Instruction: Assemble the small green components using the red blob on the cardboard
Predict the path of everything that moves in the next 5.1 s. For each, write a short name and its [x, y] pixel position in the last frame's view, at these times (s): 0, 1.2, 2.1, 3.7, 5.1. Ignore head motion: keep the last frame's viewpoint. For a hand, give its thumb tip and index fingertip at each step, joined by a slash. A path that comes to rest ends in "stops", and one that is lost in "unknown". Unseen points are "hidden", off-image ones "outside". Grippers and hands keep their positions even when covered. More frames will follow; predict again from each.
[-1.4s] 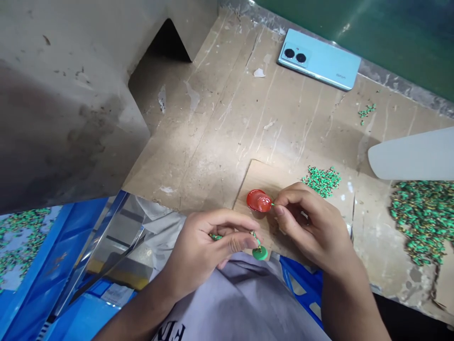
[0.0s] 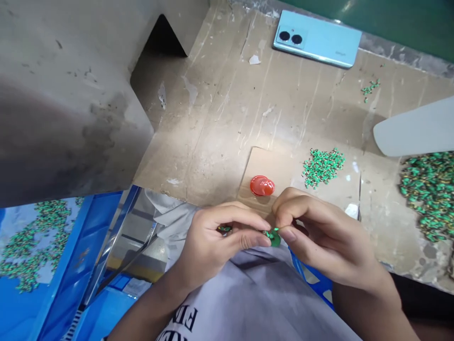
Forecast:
green and gold component with round end: [272, 237] [271, 242] [269, 245] [266, 247] [268, 255]
left hand: [286, 244]/[277, 234] [289, 247]/[266, 236] [262, 239]/[251, 232] [260, 248]/[249, 242] [260, 251]/[272, 264]
right hand: [276, 231]/[282, 240] [268, 234]/[274, 244] [265, 235]/[263, 247] [262, 255]/[260, 253] [268, 248]/[269, 255]

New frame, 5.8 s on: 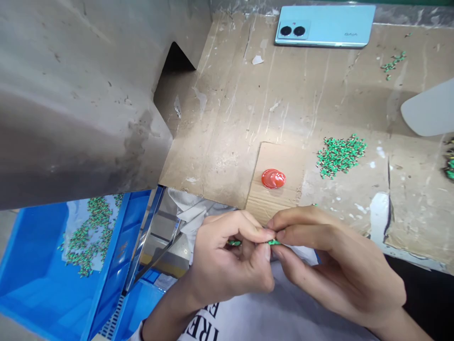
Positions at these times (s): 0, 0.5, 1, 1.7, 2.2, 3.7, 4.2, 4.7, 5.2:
green and gold component: [235, 243] [236, 244] [234, 244] [235, 239] [237, 235] hidden [239, 209] [247, 205] [277, 213]
left hand: [269, 241]/[269, 253] [269, 242]/[260, 257] [270, 247]/[274, 249] [273, 244]/[274, 236] [300, 272]/[276, 248] unknown
right hand: [279, 244]/[278, 254] [287, 249]/[273, 270] unknown

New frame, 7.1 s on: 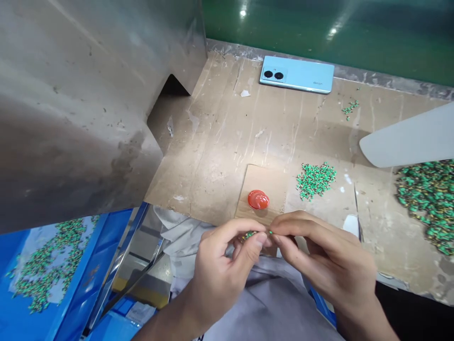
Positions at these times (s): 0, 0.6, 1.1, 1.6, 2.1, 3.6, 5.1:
green and gold component: [249, 235] [251, 236] [243, 234] [235, 232] [246, 237] [265, 254] [272, 265]
tiny green pin piece: [270, 232] [273, 237] [273, 202] [272, 205] [270, 203] hidden hidden
left hand: [265, 233]/[269, 238] [267, 233]/[273, 241] [256, 237]/[250, 229] [252, 233]/[246, 221] [261, 245]/[253, 241] [284, 261]/[272, 254] [288, 273]/[273, 265]
right hand: [274, 234]/[273, 243] [272, 235]/[271, 242] [275, 202]/[275, 211] [270, 203]/[272, 211] [272, 203]/[272, 211] [269, 248]/[271, 261] [271, 256]/[272, 269]

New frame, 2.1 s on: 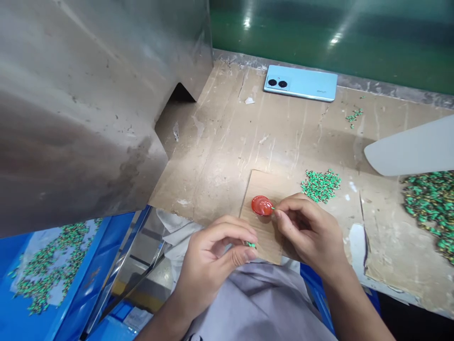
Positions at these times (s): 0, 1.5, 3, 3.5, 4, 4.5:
green and gold component: [250, 244] [270, 262] [277, 274] [275, 275] [277, 288] [280, 291]
left hand: [265, 253]/[257, 249] [289, 271]/[277, 262] [294, 283]/[278, 274] [293, 288]/[271, 276] [292, 312]/[276, 285] [300, 313]/[278, 290]
right hand: [275, 210]/[276, 218] [274, 256]/[276, 270] [276, 264]/[277, 279] [272, 267]/[274, 279] [271, 275]/[276, 289] [278, 280]/[284, 299]

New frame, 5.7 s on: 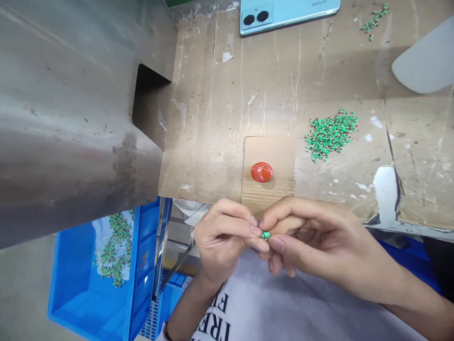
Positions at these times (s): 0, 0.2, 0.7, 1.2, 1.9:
left hand: [277, 243]/[263, 244] [282, 245]/[264, 224] [285, 248]/[278, 236] [272, 241]/[271, 241] [269, 231]/[274, 233]
right hand: [259, 245]/[262, 241] [261, 235]/[264, 235] [277, 244]/[262, 256] [270, 243]/[262, 249] [268, 232]/[269, 234]

